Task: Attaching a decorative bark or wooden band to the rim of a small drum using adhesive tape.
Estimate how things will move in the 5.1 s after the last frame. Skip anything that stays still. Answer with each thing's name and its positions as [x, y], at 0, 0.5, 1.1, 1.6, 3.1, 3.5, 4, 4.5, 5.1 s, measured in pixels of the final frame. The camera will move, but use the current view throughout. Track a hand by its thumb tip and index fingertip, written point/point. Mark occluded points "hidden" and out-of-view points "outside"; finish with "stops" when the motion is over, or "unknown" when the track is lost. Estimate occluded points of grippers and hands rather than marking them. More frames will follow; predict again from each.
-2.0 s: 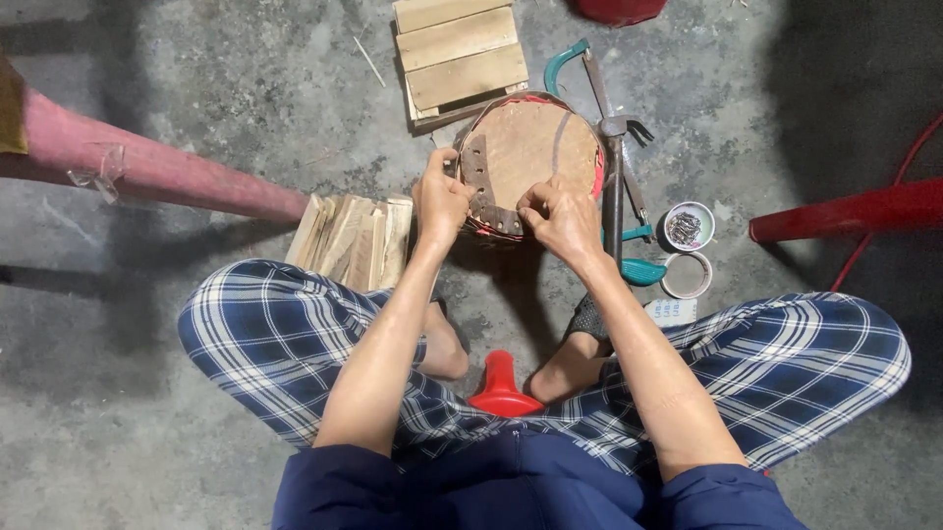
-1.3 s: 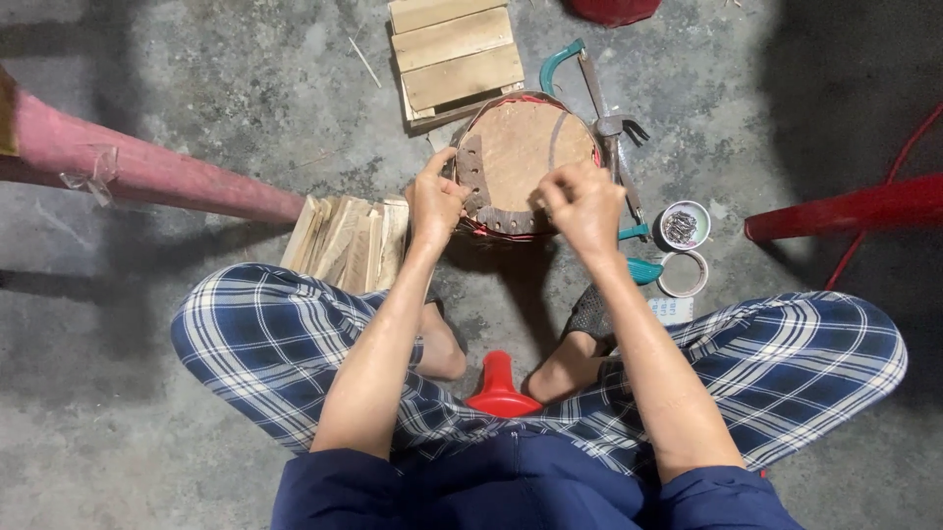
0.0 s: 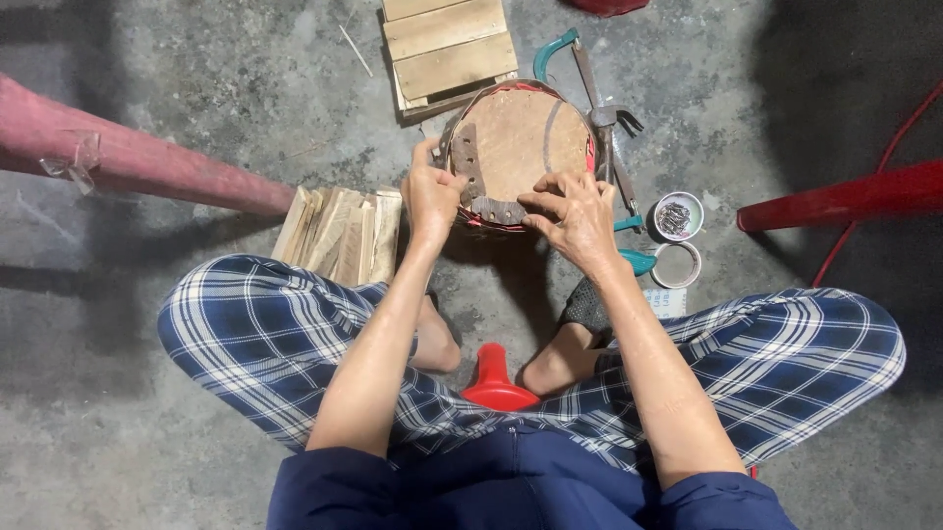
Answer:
left hand: [463, 183]/[440, 147] [476, 200]/[465, 196] [466, 200]/[465, 206] [463, 192]/[465, 195] [480, 222]/[475, 217] [470, 228]/[471, 223] [477, 233]/[475, 225] [478, 237]/[475, 232] [481, 238]/[481, 234]
right hand: [523, 222]/[522, 201] [521, 221]/[520, 201] [521, 219]/[520, 199] [521, 219]/[520, 200] [489, 229]/[489, 222] [492, 233]/[492, 235] [490, 235]/[490, 233] [496, 233]/[495, 226] [495, 234]/[495, 227]

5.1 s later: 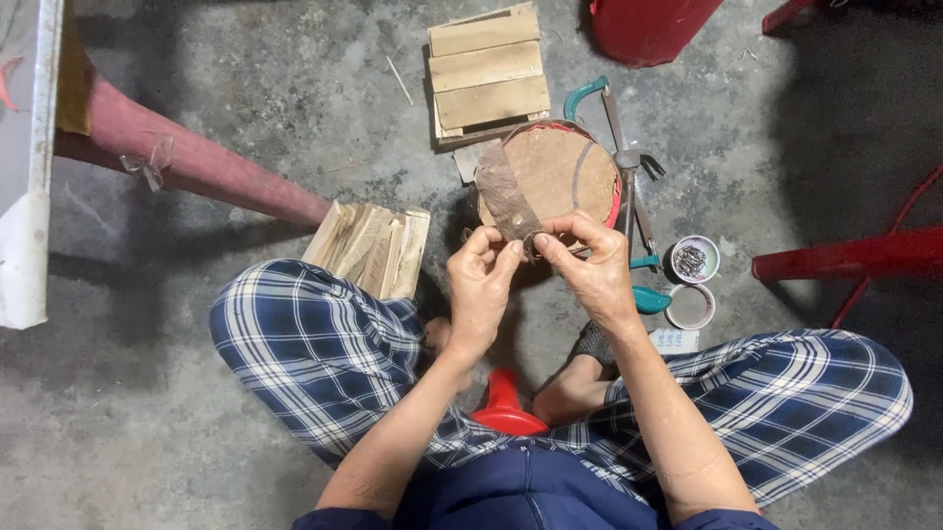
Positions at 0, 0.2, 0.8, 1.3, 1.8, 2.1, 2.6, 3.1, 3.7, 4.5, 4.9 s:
curved perforated band, brown and cream: [508, 203] [511, 202] [513, 230] [518, 228] [550, 230] [564, 232] [564, 234] [565, 234] [588, 224] [599, 212] [593, 219]
left hand: [521, 241]/[521, 238] [529, 242]/[525, 236] [521, 268]/[520, 259] [523, 271]/[519, 268] [412, 267]/[409, 244] [119, 318]/[103, 293] outside outside outside outside outside
right hand: [533, 239]/[534, 233] [539, 243]/[541, 239] [541, 258]/[541, 256] [544, 258]/[544, 255] [567, 240]/[565, 239] [576, 242]/[575, 239] [577, 242]/[575, 242] [577, 242]/[575, 242] [600, 233]/[599, 230] [613, 231]/[611, 230] [602, 233]/[599, 230]

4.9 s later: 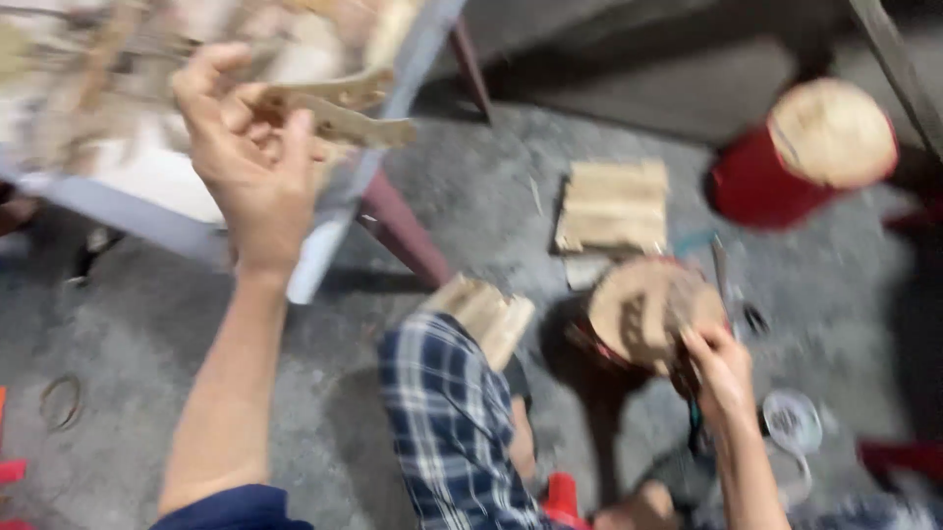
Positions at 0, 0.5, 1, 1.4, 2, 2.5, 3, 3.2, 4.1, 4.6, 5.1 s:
curved perforated band, brown and cream: [681, 324] [684, 297] [695, 286] [678, 294] [665, 270] [621, 285] [639, 282] [644, 284] [643, 280] stops
short tan perforated strips: [336, 110] [651, 241] [648, 253] [468, 139] hidden hidden hidden hidden hidden hidden hidden
left hand: [303, 120]/[242, 62] [630, 261]/[636, 269] [626, 270]/[634, 273] [456, 198]/[467, 195] [350, 164]/[347, 144] [599, 265]/[591, 262] [588, 286]/[592, 274] stops
right hand: [688, 339]/[685, 336] [687, 302]/[687, 307] [696, 295]/[695, 301] [681, 304]/[682, 307] [673, 302]/[677, 302] [636, 281]/[638, 291] [693, 293]/[702, 282] [700, 305]/[709, 292] [711, 302]/[721, 293] [711, 299]/[721, 290] [707, 298]/[716, 287]

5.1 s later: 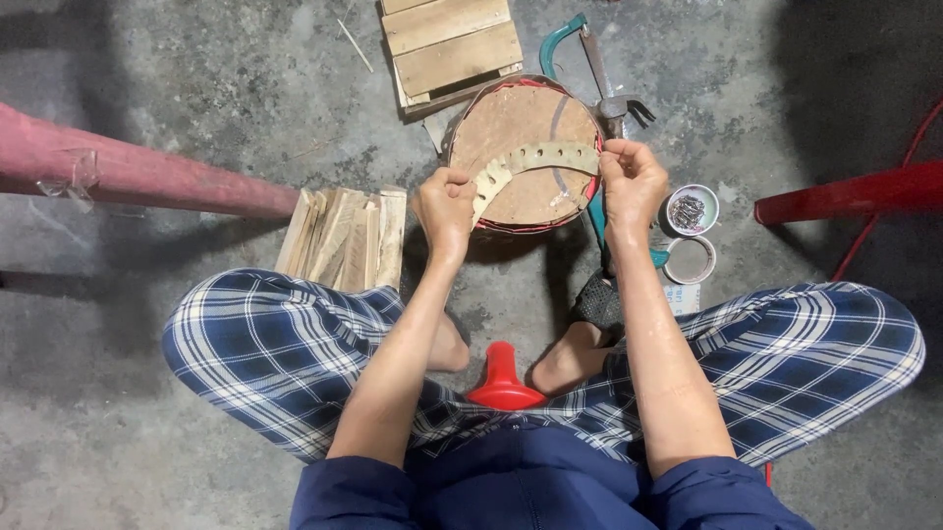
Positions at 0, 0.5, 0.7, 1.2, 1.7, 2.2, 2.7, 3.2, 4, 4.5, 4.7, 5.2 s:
roll of white adhesive tape: [688, 259] [688, 259] [688, 259] [688, 259] [688, 259] [690, 258] [695, 259] [709, 223] [579, 257] [563, 290] [561, 299] [557, 307]
left hand: [473, 188]/[468, 180] [473, 180]/[469, 175] [474, 179]/[468, 173] [475, 179]/[468, 176] [475, 180]/[468, 180] [473, 175]/[467, 173] [467, 174]/[464, 171] [477, 171]/[477, 167] [567, 221]/[569, 206] [549, 242]/[554, 242] [537, 266]/[546, 266] [534, 267]/[549, 264]
right hand: [602, 158]/[608, 142] [600, 156]/[604, 141] [599, 155]/[603, 141] [604, 158]/[609, 143] [726, 179]/[740, 169] [680, 256]/[684, 253] [681, 268]/[679, 268] [709, 234]/[708, 235] [612, 195]/[602, 207] [547, 237]/[537, 251] [527, 261]/[523, 278] [670, 211]/[666, 205]

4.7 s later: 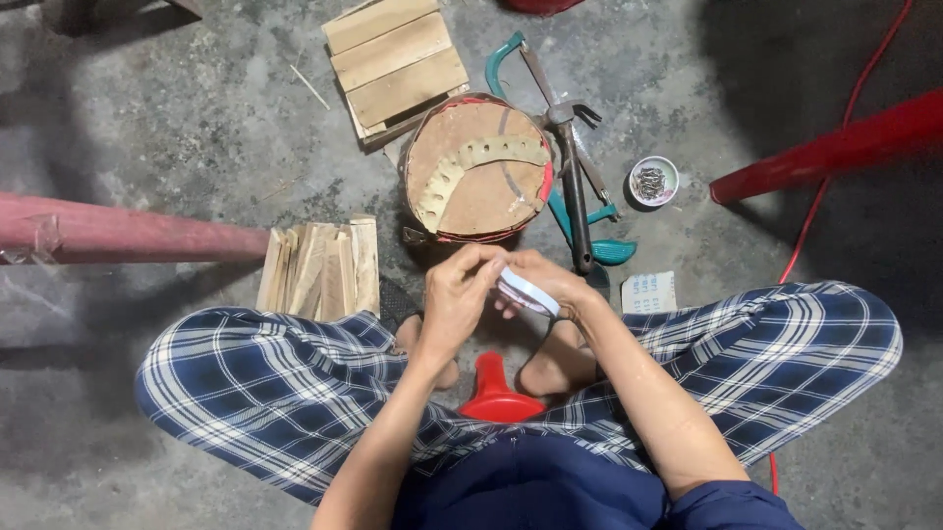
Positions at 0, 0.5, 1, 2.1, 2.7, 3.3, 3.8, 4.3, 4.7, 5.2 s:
roll of white adhesive tape: [526, 291] [516, 295] [489, 338] [389, 265] [396, 254] [390, 250] [394, 248] [412, 250] [399, 260] [387, 327]
curved notched strip, cream and dark brown: hidden hidden hidden [655, 398] [655, 398] [655, 398] [655, 398] [702, 361] [780, 359] outside
coil of dark perforated bands: hidden hidden [739, 443] [739, 443] [739, 443] [793, 418] [808, 435] [734, 437] stops
left hand: [499, 262]/[508, 261] [494, 262]/[507, 258] [471, 299]/[476, 286] [348, 258]/[352, 245] [358, 243]/[362, 237] [354, 242]/[359, 235] [356, 237]/[360, 228] [370, 241]/[382, 227] [350, 253]/[357, 241] [368, 286]/[377, 276]
right hand: [495, 262]/[494, 279] [622, 198]/[618, 193] [482, 326]/[475, 286] [699, 374]/[696, 361] [618, 431]/[603, 389] [685, 407]/[698, 384] [732, 417]/[767, 391] [695, 371]/[710, 364] [802, 380]/[815, 366] [739, 343]/[742, 338]

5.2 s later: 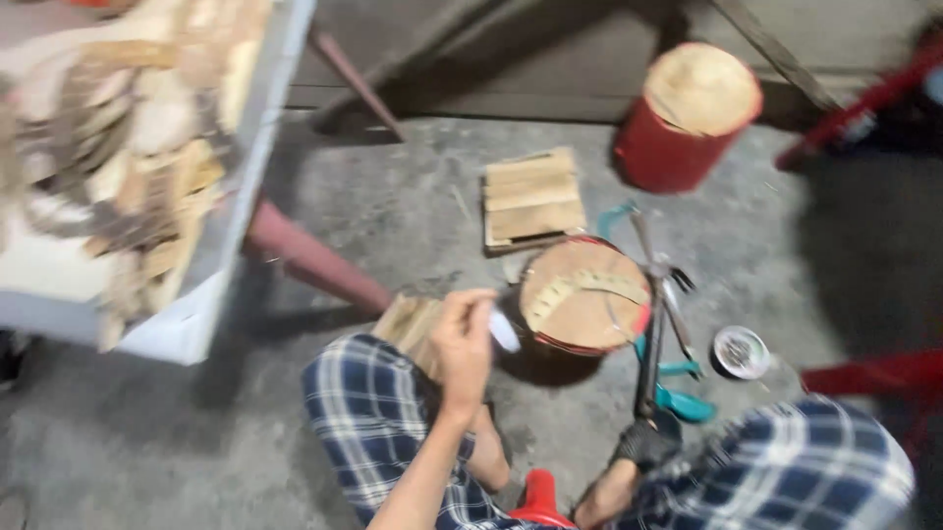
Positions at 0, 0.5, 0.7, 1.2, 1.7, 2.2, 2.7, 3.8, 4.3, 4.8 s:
roll of white adhesive tape: [502, 328] [593, 341] [622, 367] [635, 333] [587, 340] [582, 354] [570, 362] [529, 332] [505, 328] [494, 328]
left hand: [485, 303]/[494, 296] [627, 342]/[639, 342] [622, 335]/[631, 329] [610, 347]/[626, 307] [577, 352]/[586, 297] [566, 368]/[583, 320] [544, 358]/[551, 302] [519, 338]/[517, 284] [497, 331]/[493, 282] [483, 329]/[479, 282]
right hand: [828, 489]/[831, 486] [690, 372]/[695, 278] [638, 329]/[631, 318] [662, 317]/[647, 302] [612, 332]/[604, 274] [591, 336]/[593, 325] [586, 327]/[592, 327] outside outside outside

